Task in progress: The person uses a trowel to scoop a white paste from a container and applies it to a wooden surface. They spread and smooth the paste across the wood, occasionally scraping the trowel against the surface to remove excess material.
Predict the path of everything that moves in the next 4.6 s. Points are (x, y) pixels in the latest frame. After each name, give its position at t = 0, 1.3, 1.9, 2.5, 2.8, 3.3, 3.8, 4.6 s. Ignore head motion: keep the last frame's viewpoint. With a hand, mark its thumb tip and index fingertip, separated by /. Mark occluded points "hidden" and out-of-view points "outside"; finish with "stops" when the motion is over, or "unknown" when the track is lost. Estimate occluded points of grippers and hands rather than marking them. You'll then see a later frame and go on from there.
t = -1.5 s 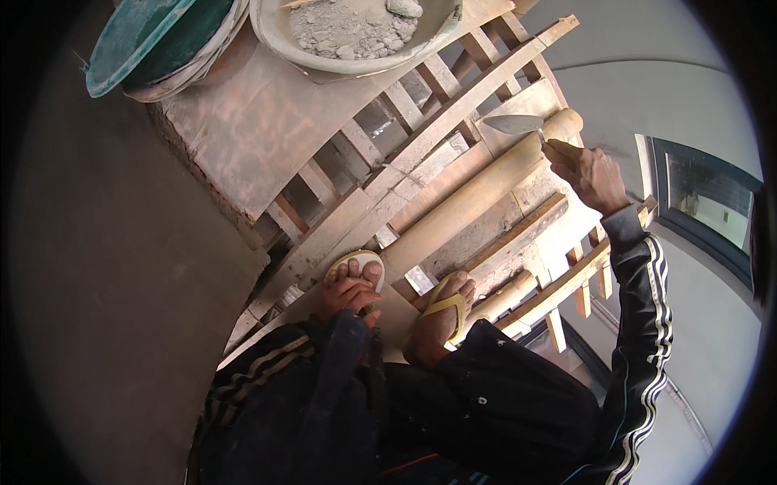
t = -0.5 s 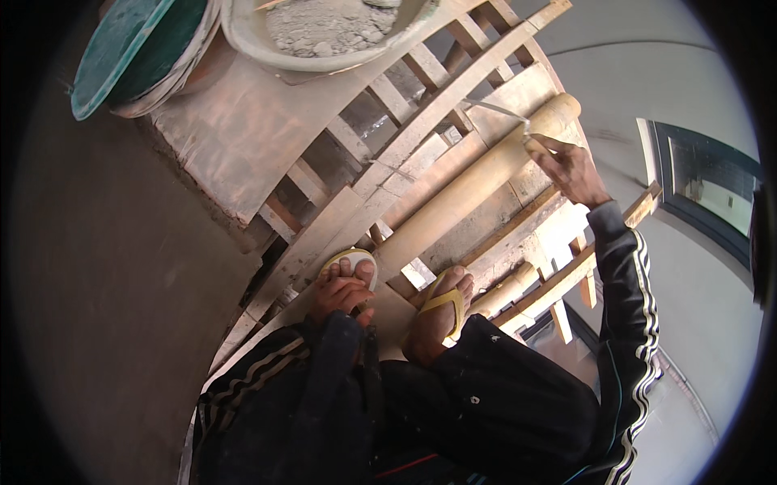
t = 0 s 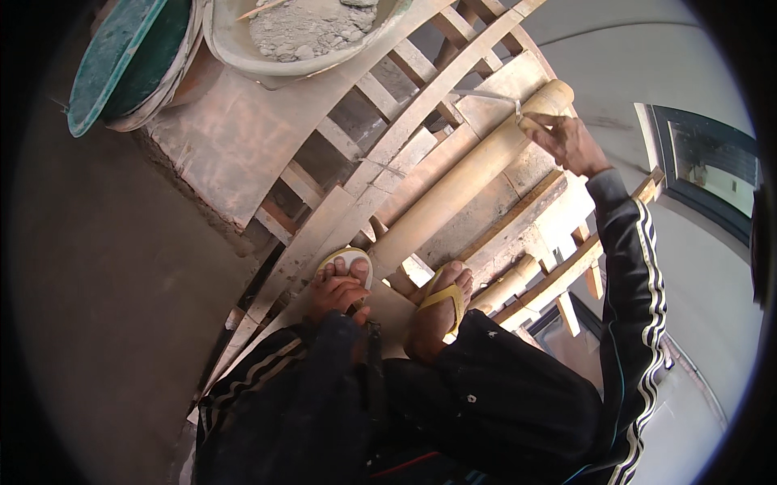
pointed steel trowel with wooden handle: (511, 105) (487, 140) (492, 134) (487, 129) (492, 119) (493, 132) (597, 176) (575, 149)
right hand: (532, 132)/(531, 119) (482, 187)/(487, 179) (498, 181)/(501, 176) (491, 175)/(496, 172) (505, 154)/(510, 153) (495, 166)/(501, 160) (592, 233)/(597, 201) (569, 165)/(573, 163)

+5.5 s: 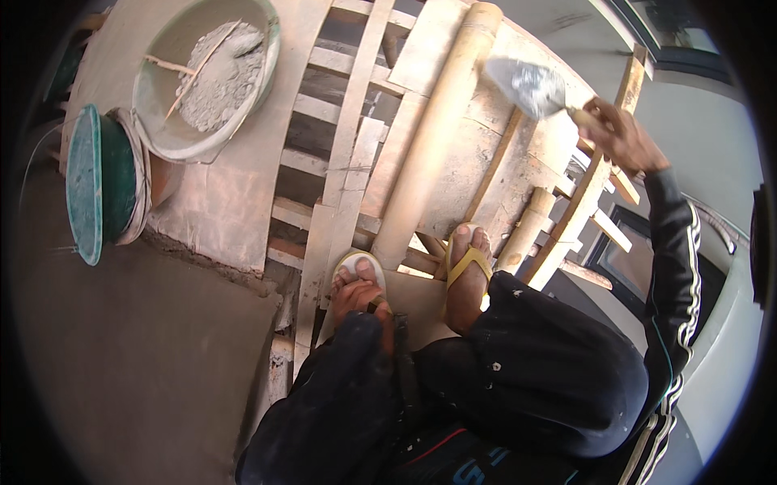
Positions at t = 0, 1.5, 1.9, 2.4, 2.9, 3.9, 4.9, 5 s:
pointed steel trowel with wooden handle: (552, 103) (505, 184) (493, 179) (502, 155) (489, 188) (519, 146) (534, 87) (528, 90)
left hand: (386, 299)/(379, 290) (377, 300)/(374, 289) (372, 299)/(370, 289) stops
right hand: (589, 125)/(582, 116) (520, 202)/(529, 191) (519, 184)/(527, 184) (526, 163)/(540, 165) (511, 187)/(529, 187) (536, 151)/(551, 148) (547, 91)/(554, 87) (546, 93)/(550, 86)

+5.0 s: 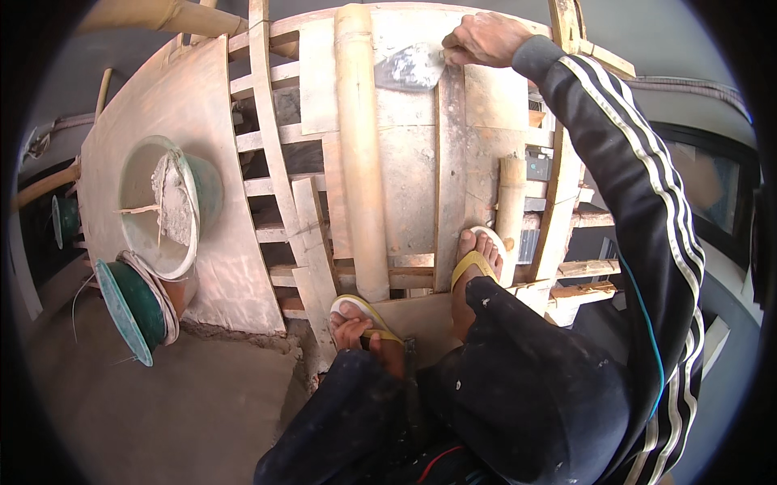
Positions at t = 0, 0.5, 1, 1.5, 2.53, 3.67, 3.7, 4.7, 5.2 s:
pointed steel trowel with wooden handle: (432, 63) (440, 81) (446, 51) (446, 59) (300, 45) (341, 49) (350, 55) (320, 125) (360, 36)
left hand: (374, 331)/(367, 325) (377, 331)/(369, 324) (383, 332)/(373, 325) (382, 331)/(372, 323) (394, 323)/(383, 314) (400, 326)/(388, 318) (400, 326)/(388, 317) (395, 325)/(383, 316) (392, 326)/(381, 318)
right hand: (449, 56)/(455, 45) (454, 66)/(464, 50) (460, 54)/(477, 53) (465, 63)/(484, 61) (318, 26)/(319, 19) (366, 51)/(347, 42) (368, 58)/(354, 50) (319, 141)/(324, 146) (363, 65)/(372, 67)

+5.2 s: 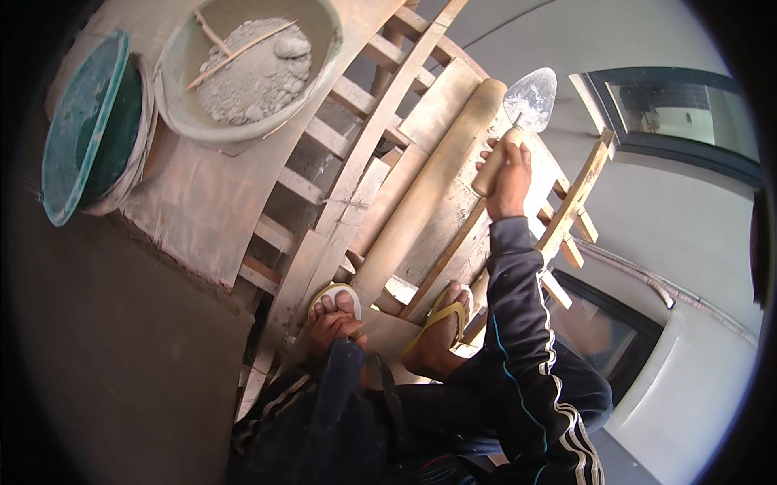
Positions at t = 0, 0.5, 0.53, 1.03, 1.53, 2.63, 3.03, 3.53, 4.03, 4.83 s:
pointed steel trowel with wooden handle: (520, 122) (501, 157) (503, 156) (481, 142) (478, 149) (499, 165) (495, 145) (514, 146) (514, 160) (438, 314)
left hand: (361, 333)/(356, 321) (354, 323)/(348, 313) (352, 324)/(347, 313) (335, 325)/(329, 315) (334, 325)/(328, 316) (320, 316)/(314, 307) (337, 327)/(333, 317) (353, 331)/(348, 322) stops
right hand: (509, 140)/(500, 140) (508, 184)/(492, 172) (508, 186)/(492, 174) (494, 168)/(479, 162) (489, 178)/(477, 172) (497, 173)/(482, 186) (498, 153)/(488, 169) (503, 146)/(498, 157) (511, 164)/(505, 172) (463, 321)/(461, 313)

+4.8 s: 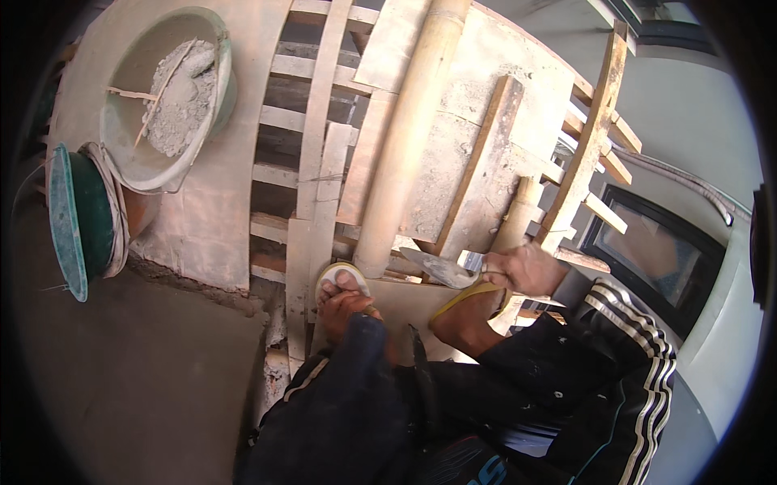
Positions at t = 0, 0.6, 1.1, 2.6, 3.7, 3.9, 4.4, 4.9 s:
pointed steel trowel with wooden handle: (464, 272) (445, 238) (452, 226) (465, 177) (480, 214) (478, 183) (501, 225) (478, 194)
left hand: (376, 302)/(369, 293) (376, 302)/(369, 294) (363, 303)/(357, 296) (379, 301)/(370, 293) (377, 297)/(369, 287) (372, 300)/(365, 291) (365, 302)/(360, 291) (355, 304)/(350, 291)
right hand: (493, 276)/(492, 267) (465, 222)/(474, 220) (480, 218)/(492, 217) (492, 154)/(471, 149) (516, 207)/(501, 188) (515, 176)/(503, 156) (527, 228)/(522, 215) (503, 213)/(488, 185)

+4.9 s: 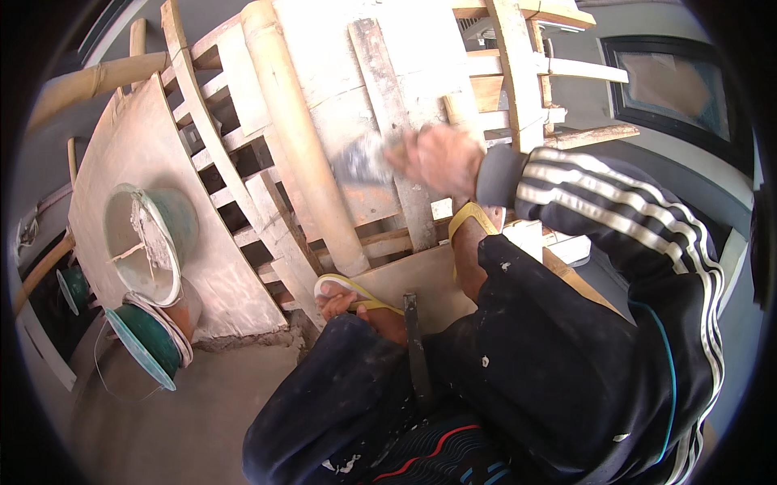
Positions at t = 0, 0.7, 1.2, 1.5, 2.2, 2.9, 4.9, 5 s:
pointed steel trowel with wooden handle: (382, 158) (364, 95) (367, 141) (366, 92) (415, 42) (420, 90) (635, 58) (641, 97)
left hand: (362, 304)/(352, 295) (364, 305)/(356, 299) (366, 304)/(357, 298) (365, 303)/(354, 298) (366, 299)/(355, 294) (300, 298)/(293, 300) unknown
right hand: (421, 156)/(389, 141) (397, 83)/(381, 76) (400, 118)/(369, 116) (389, 78)/(377, 65) (450, 60)/(453, 43) (451, 128)/(445, 108) (634, 69)/(633, 82) (618, 126)/(619, 122)

